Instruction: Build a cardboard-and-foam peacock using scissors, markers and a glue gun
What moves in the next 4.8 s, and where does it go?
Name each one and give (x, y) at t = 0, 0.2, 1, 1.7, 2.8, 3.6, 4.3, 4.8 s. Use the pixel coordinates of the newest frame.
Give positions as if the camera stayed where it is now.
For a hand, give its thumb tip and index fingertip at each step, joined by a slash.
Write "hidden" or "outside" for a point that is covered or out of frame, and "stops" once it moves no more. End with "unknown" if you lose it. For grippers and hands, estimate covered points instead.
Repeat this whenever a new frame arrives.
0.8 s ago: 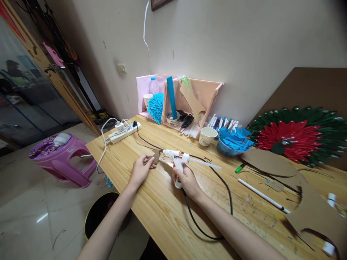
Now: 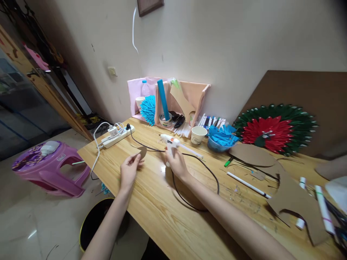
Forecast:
white hot glue gun: (171, 143) (161, 141) (165, 142) stops
small green and brown cardboard peacock body: (142, 152) (143, 162) (193, 149) (202, 154) (205, 157) (207, 159) stops
thin cardboard crest strip: hidden hidden (204, 157) (225, 146) (218, 151) (218, 155) stops
left hand: (141, 155)/(140, 155) (143, 164)/(141, 162) (194, 147)/(190, 149) (203, 154)/(197, 156) (205, 156)/(201, 158) (206, 159)/(204, 161) stops
right hand: (166, 152)/(164, 154) (159, 146)/(161, 144) (206, 159)/(205, 160) (231, 147)/(228, 148) (226, 152)/(222, 151) (222, 155)/(220, 155) (219, 156)/(220, 155) (219, 156)/(220, 156)

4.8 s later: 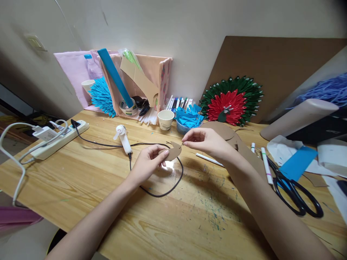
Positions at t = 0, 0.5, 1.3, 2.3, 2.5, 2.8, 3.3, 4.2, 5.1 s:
small green and brown cardboard peacock body: (173, 151) (166, 139) (162, 141) (176, 159) (177, 160) (178, 159) (159, 142) (157, 143) (171, 153)
thin cardboard crest strip: (181, 145) (180, 134) (171, 143) (184, 159) (185, 160) (185, 160) (167, 134) hidden hidden
thin cardboard crest strip: hidden hidden hidden (169, 142) (169, 142) (169, 142) (169, 142) (168, 143) (186, 141)
left hand: (171, 151)/(171, 153) (163, 149)/(166, 138) (157, 146)/(157, 137) (166, 161)/(177, 154) (166, 162)/(179, 155) (167, 161)/(179, 155) (160, 147)/(163, 149) (160, 146)/(160, 149) (169, 156)/(173, 155)
right hand: (182, 144)/(183, 144) (189, 129)/(188, 135) (165, 146)/(164, 151) (193, 161)/(186, 158) (192, 162)/(185, 162) (192, 159)/(185, 163) (182, 135)/(180, 138) (171, 143)/(170, 146) (188, 139)/(185, 142)

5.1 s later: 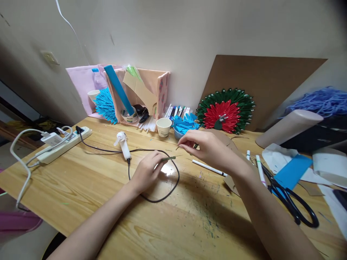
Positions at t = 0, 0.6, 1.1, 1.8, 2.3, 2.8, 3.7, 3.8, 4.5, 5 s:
small green and brown cardboard peacock body: (167, 160) (168, 158) (168, 158) (167, 160) (168, 160) (166, 157) (167, 159) (167, 159) (167, 159) (152, 146)
thin cardboard crest strip: hidden hidden hidden hidden hidden (171, 146) (171, 149) (170, 148) (161, 141) (155, 136)
thin cardboard crest strip: (177, 148) (173, 154) (172, 155) (174, 153) (174, 154) (174, 148) (173, 150) (173, 150) (173, 150) (157, 138)
left hand: (165, 162)/(169, 161) (163, 162)/(171, 158) (163, 161)/(171, 158) (167, 163)/(170, 163) (167, 164)/(170, 165) (168, 160)/(169, 162) (169, 162)/(170, 165) (169, 162)/(170, 165) (169, 161)/(170, 165) (155, 147)/(156, 149)
right hand: (182, 147)/(179, 149) (179, 151)/(178, 157) (178, 153)/(177, 159) (179, 153)/(178, 158) (179, 155)/(178, 157) (181, 143)/(180, 145) (173, 146)/(173, 151) (172, 147)/(172, 151) (171, 148)/(172, 151) (170, 151)/(169, 151)

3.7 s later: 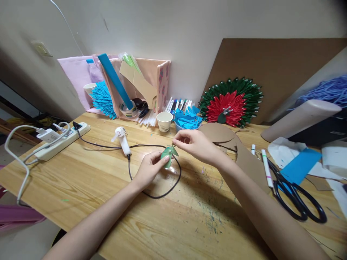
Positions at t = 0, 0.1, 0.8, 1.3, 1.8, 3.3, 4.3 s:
small green and brown cardboard peacock body: (168, 155) (168, 155) (168, 155) (151, 141) (156, 143) (157, 156) (160, 157)
thin cardboard crest strip: (172, 144) (171, 143) (162, 136) (155, 131) hidden (170, 143) (172, 145)
thin cardboard crest strip: (174, 145) (174, 145) (174, 145) (157, 133) hidden (172, 146) (173, 148)
thin cardboard crest strip: hidden hidden hidden (168, 146) (173, 139) (169, 151) (170, 152)
left hand: (170, 157)/(171, 161) (170, 158)/(172, 161) (170, 157)/(172, 161) (155, 142)/(156, 144) (157, 146)/(159, 147) (146, 157)/(156, 149) (148, 159)/(158, 151)
right hand: (174, 141)/(174, 146) (173, 142)/(174, 147) (173, 143)/(173, 147) (171, 146)/(170, 146) (177, 139)/(177, 140) (182, 156)/(174, 157) (180, 154)/(177, 158)

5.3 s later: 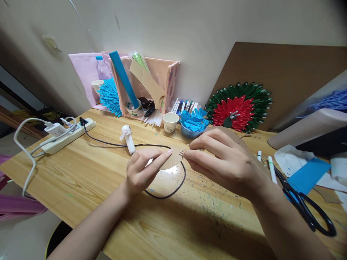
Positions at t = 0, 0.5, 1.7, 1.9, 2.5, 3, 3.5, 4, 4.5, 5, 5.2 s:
white hot glue gun: (128, 138) (128, 138) (128, 138) (128, 138) (128, 138) (128, 138) (128, 138) (137, 131) (160, 164) (163, 162) (163, 163)
small green and brown cardboard peacock body: (171, 159) (171, 159) (164, 146) (164, 146) (177, 157) (162, 147) (157, 148) (113, 151) (130, 152) (132, 151) (133, 152)
thin cardboard crest strip: (184, 148) (184, 148) (177, 136) hidden hidden hidden hidden (122, 143) hidden hidden hidden
thin cardboard crest strip: (184, 151) (183, 151) (180, 139) hidden hidden hidden hidden (124, 146) hidden hidden hidden
left hand: (160, 160)/(173, 154) (157, 159)/(172, 153) (165, 148)/(166, 152) (165, 146)/(167, 152) (178, 159)/(175, 159) (167, 150)/(164, 148) (151, 160)/(158, 154) (102, 165)/(107, 159) (123, 163)/(131, 156) (124, 163)/(133, 157) (124, 163)/(134, 158)
right hand: (193, 155)/(189, 161) (192, 153)/(186, 157) (192, 140)/(187, 119) (190, 132)/(186, 130) (191, 129)/(187, 130) (194, 155)/(191, 154) (152, 152)/(152, 140) (137, 135)/(138, 142) (160, 172)/(161, 175) stops

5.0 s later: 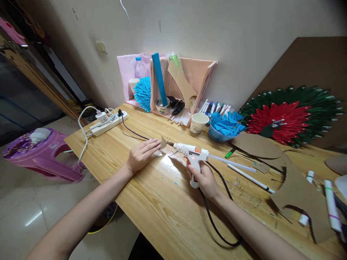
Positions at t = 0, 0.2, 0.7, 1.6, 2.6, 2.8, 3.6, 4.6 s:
white hot glue gun: (193, 157) (193, 158) (192, 158) (173, 128) (157, 132) stops
small green and brown cardboard peacock body: (162, 143) (163, 144) (163, 145) (127, 138) (197, 138) (193, 136) (194, 141) (198, 146)
thin cardboard crest strip: hidden hidden hidden (140, 127) (192, 133) (203, 134) hidden hidden
left hand: (154, 152)/(163, 148) (154, 152)/(163, 149) (154, 152)/(163, 149) (134, 138)/(132, 134) (191, 144)/(198, 142) (189, 141)/(194, 140) (190, 143)/(195, 143) (193, 147)/(199, 147)
right hand: (188, 164)/(187, 167) (188, 165)/(187, 168) (187, 165)/(188, 170) (166, 138)/(165, 139) (210, 153)/(207, 155) (212, 151)/(210, 154) (210, 151)/(212, 152) (212, 152)/(208, 150)

